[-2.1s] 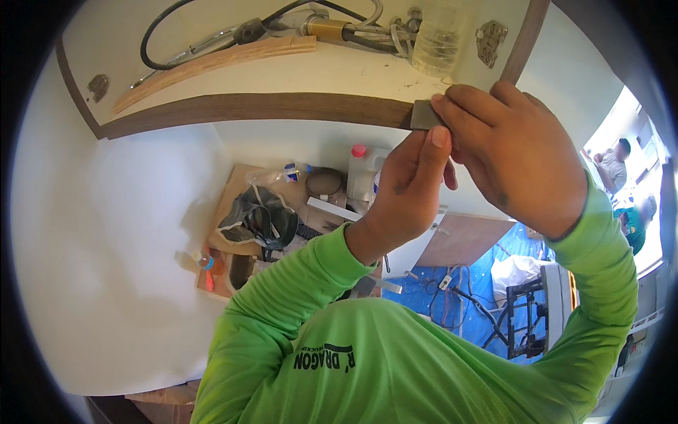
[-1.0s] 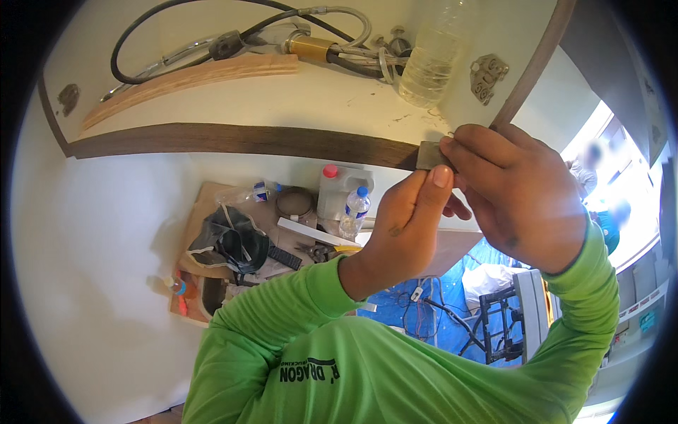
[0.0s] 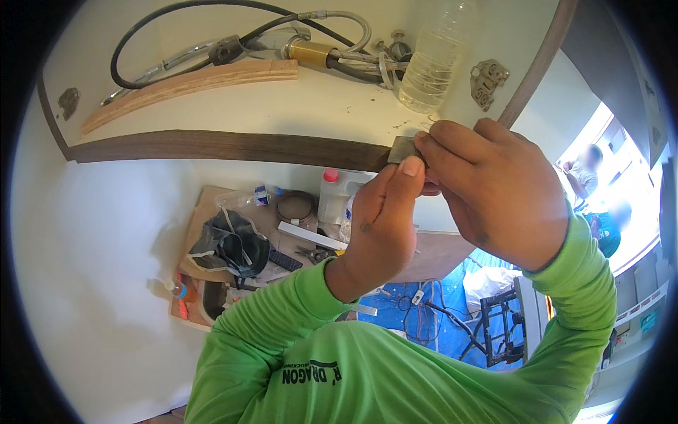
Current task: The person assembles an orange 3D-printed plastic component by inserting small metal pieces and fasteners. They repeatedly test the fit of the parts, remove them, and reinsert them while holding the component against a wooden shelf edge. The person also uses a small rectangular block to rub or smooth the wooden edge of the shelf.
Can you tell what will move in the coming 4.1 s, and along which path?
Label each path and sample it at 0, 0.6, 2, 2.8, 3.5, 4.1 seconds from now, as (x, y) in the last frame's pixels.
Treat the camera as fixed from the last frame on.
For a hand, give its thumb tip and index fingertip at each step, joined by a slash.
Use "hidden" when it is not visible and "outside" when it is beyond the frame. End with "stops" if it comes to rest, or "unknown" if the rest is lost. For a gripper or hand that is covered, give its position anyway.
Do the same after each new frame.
flat gray metal plane blade: (405, 149) (388, 151) (386, 159) (463, 113) (488, 174) (477, 178)
left hand: (409, 163)/(440, 180) (390, 163)/(425, 180) (377, 168)/(415, 180) (376, 207)/(377, 181) (399, 183)/(430, 161) (281, 149)/(282, 130)
right hand: (462, 189)/(437, 151) (451, 191)/(420, 152) (442, 201)/(408, 158) (503, 171)/(474, 108) (520, 203)/(507, 163) (518, 205)/(501, 175)

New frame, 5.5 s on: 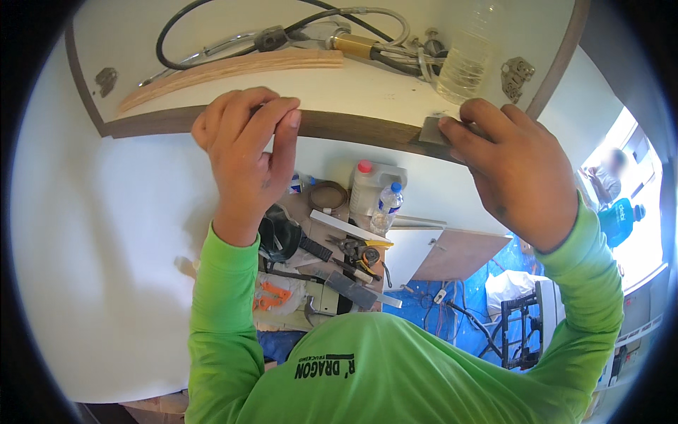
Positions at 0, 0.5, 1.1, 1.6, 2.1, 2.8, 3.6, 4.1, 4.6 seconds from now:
flat gray metal plane blade: (435, 131) (431, 149) (416, 146) (420, 132) (442, 158) (458, 160) (456, 155) (452, 149) (437, 142)
left hand: (293, 115)/(296, 106) (306, 183)/(308, 176) (358, 232)/(363, 228) (375, 236)/(382, 227) (424, 228)/(430, 228) (465, 167)/(487, 171) (463, 158)/(483, 165) (454, 147)/(478, 161) (440, 140)/(468, 153)
right hand: (484, 156)/(455, 125) (465, 170)/(449, 143) (443, 165)/(432, 139) (451, 156)/(445, 130) (473, 175)/(455, 153) (499, 175)/(471, 158) (498, 173)/(471, 149) (497, 169)/(468, 145) (487, 163)/(456, 139)

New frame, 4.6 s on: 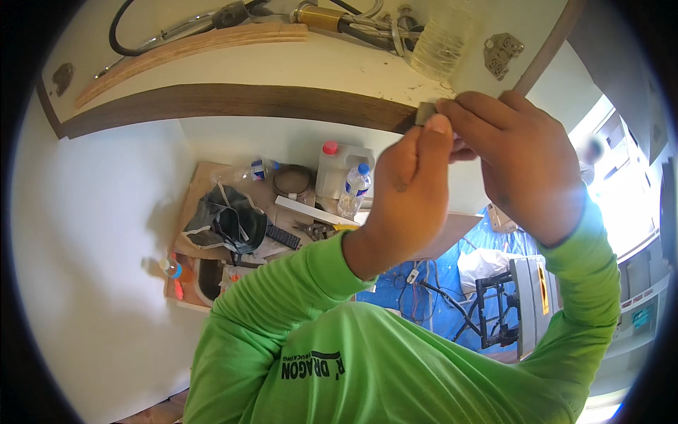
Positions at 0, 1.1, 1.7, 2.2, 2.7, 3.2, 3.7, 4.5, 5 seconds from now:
flat gray metal plane blade: (427, 113) (394, 98) (380, 96) (419, 69) (474, 277) (458, 322) (440, 340) hidden hidden
left hand: (434, 110)/(465, 129) (400, 96)/(439, 108) (382, 94)/(426, 116) (367, 129)/(382, 126) (531, 140)/(501, 79) (577, 179)/(576, 142) (518, 341)/(511, 330) (265, 362)/(256, 360) (184, 337)/(153, 313)
right hand: (489, 143)/(451, 111) (467, 128)/(419, 91) (451, 129)/(407, 94) (495, 124)/(444, 70) (476, 288)/(469, 283) (457, 328)/(455, 328) (438, 346)/(438, 345) (431, 353)/(432, 353) (417, 369)/(420, 369)

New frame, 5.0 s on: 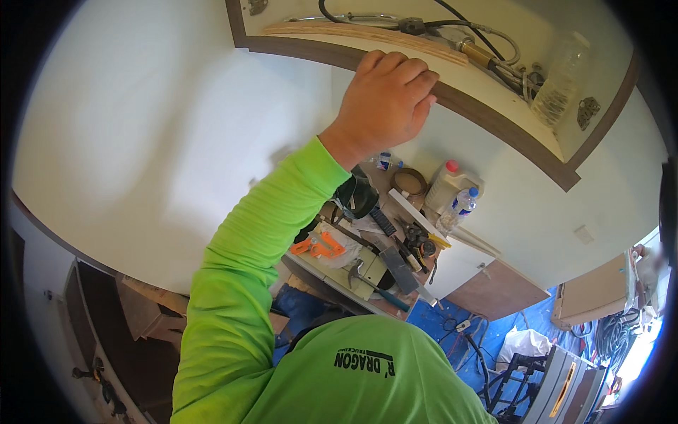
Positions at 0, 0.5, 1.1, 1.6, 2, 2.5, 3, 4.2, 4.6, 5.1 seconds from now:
flat gray metal plane blade: hidden hidden hidden (398, 296) (371, 263) hidden hidden (351, 254) (330, 228) (339, 237)
orange plastic edge trimmer: (320, 245) (320, 245) (320, 245) (322, 241) (317, 242) (323, 233) (326, 186) (292, 210) (292, 205) (298, 199)
left hand: (428, 99)/(436, 79) (370, 153)/(353, 159) (332, 237)/(330, 240) (311, 244)/(306, 238) (316, 252)/(309, 244) (299, 226)/(295, 208) (289, 167)/(290, 152) (276, 186)/(275, 178) (284, 181)/(284, 173) (282, 172)/(284, 164)
right hand: (442, 362)/(443, 364) (437, 353)/(439, 356) (432, 329)/(431, 329) (395, 289)/(396, 287) (376, 258)/(378, 252) (356, 247)/(363, 234) (350, 244)/(352, 225) (339, 230)/(351, 228) (335, 204)/(342, 199) (382, 225)/(397, 214)

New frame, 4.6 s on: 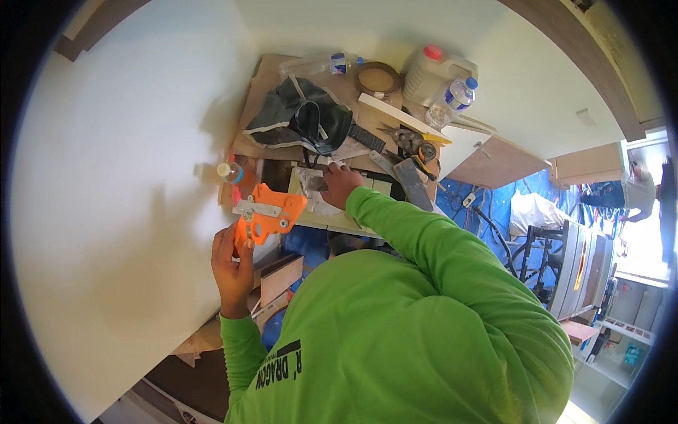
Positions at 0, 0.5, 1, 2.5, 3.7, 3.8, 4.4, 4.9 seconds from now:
flat gray metal plane blade: (319, 184) (336, 191) stops
orange plastic edge trimmer: (268, 213) (261, 200) (197, 249) hidden hidden hidden hidden hidden
left hand: (248, 240)/(239, 222) (237, 229)/(231, 209) (181, 287)/(176, 262) unknown
right hand: (328, 192)/(332, 176) (401, 192)/(416, 170) (363, 177)/(373, 143) unknown

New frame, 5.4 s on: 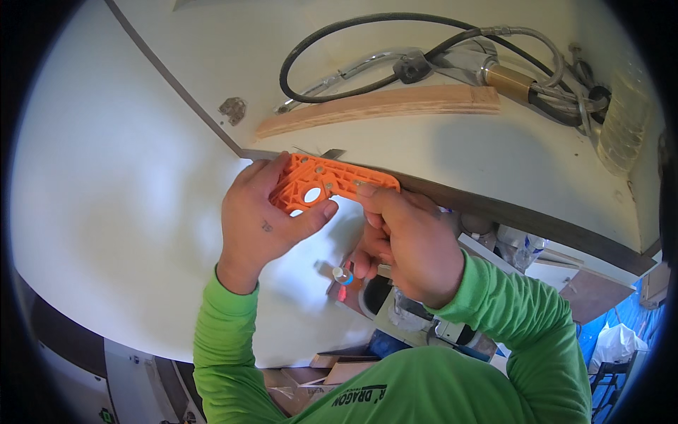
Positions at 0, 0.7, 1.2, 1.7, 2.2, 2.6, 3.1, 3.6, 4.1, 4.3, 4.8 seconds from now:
orange plastic edge trimmer: (329, 181) (351, 178) (357, 175) (485, 238) (349, 193) (382, 168) (409, 153) (421, 151) (438, 156) (440, 158) (443, 162)
left hand: (330, 207)/(292, 159) (346, 205)/(313, 171) (355, 204)/(319, 166) (463, 275)/(416, 208) (343, 221)/(295, 180) (376, 199)/(335, 156) (404, 188)/(354, 141) (420, 183)/(366, 141) (431, 187)/(376, 144) (429, 191)/(377, 145) (430, 197)/(381, 150)
right hand: (368, 184)/(377, 226) (369, 174)/(366, 220) (379, 177)/(373, 221) (525, 248)/(501, 287) (391, 196)/(384, 248) (418, 173)/(410, 219) (445, 161)/(444, 203) (456, 160)/(454, 202) (476, 160)/(481, 212) (477, 164)/(488, 217) (484, 161)/(488, 219)

